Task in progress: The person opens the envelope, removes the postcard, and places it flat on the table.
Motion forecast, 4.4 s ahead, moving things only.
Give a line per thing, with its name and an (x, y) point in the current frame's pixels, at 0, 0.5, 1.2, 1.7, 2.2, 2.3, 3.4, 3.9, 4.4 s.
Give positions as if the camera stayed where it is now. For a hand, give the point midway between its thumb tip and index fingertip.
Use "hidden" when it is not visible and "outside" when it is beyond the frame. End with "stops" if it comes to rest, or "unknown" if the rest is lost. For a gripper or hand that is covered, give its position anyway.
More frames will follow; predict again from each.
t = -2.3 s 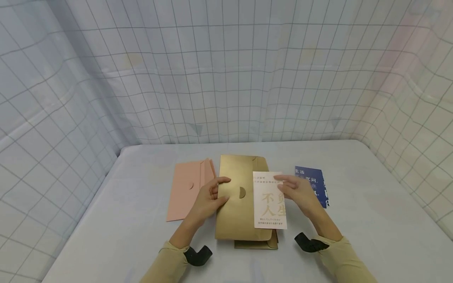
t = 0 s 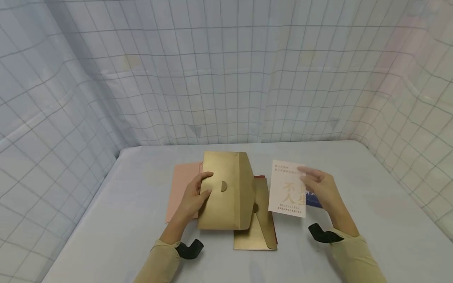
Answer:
gold envelope: (225, 190) (219, 187) (208, 183) (197, 181) (191, 183) (190, 184) hidden (188, 193) (189, 191)
white postcard with gold characters: (288, 188) (295, 186) (304, 184) (307, 184) (312, 185) (312, 185) (311, 190) stops
left hand: (205, 182) (197, 178) (187, 174) (176, 174) (169, 174) (168, 175) unknown
right hand: (292, 171) (299, 170) (310, 170) (313, 171) (317, 172) (318, 173) (317, 178) stops

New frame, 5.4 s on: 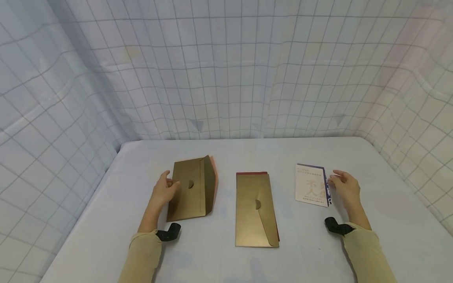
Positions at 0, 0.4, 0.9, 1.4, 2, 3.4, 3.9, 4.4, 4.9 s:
left hand: (166, 177) (169, 174) (174, 173) (181, 172) (191, 174) (210, 180) (214, 183) (220, 187) (224, 193)
right hand: (326, 173) (326, 173) (324, 172) (322, 171) (317, 171) (300, 173) (296, 174) (292, 176) (282, 181)

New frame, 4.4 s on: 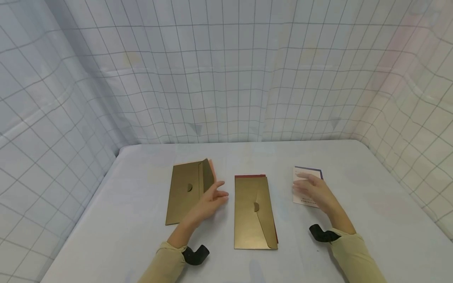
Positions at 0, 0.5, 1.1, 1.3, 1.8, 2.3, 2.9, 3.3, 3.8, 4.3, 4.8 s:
left hand: (219, 190) (223, 196) (225, 197) (226, 197) (225, 198) (225, 197) (226, 198) (227, 196) (233, 199) stops
right hand: (290, 178) (279, 184) (270, 190) (270, 191) (267, 194) (261, 197) (258, 199) (258, 198) (257, 198) (254, 198) (250, 198)

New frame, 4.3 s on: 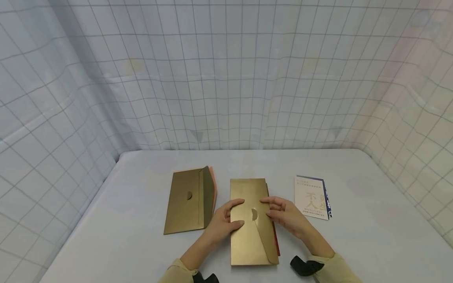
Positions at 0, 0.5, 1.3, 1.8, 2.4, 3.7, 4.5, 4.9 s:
gold envelope: (252, 220) (252, 218) (253, 217) (251, 216) (249, 212) (248, 211) (251, 209) (253, 207)
left hand: (237, 211) (237, 209) (238, 209) (237, 208) (233, 205) (232, 204) stops
right hand: (255, 206) (250, 206) (250, 206) (252, 203) (256, 196) (261, 189) stops

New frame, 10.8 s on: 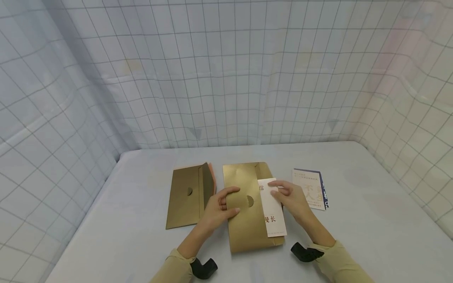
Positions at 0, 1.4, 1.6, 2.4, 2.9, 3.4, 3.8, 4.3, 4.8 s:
gold envelope: (252, 206) (248, 204) (248, 204) (246, 204) (246, 204) (245, 204) (244, 205) (242, 204) (241, 203)
white postcard with red characters: (271, 208) (271, 205) (271, 204) (271, 202) (272, 201) (273, 200) (274, 199) stops
left hand: (233, 200) (228, 197) (228, 197) (226, 197) (225, 196) (225, 197) (224, 197) (223, 196) (221, 195)
right hand: (263, 188) (267, 185) (268, 185) (270, 183) (272, 183) (273, 182) (274, 180) stops

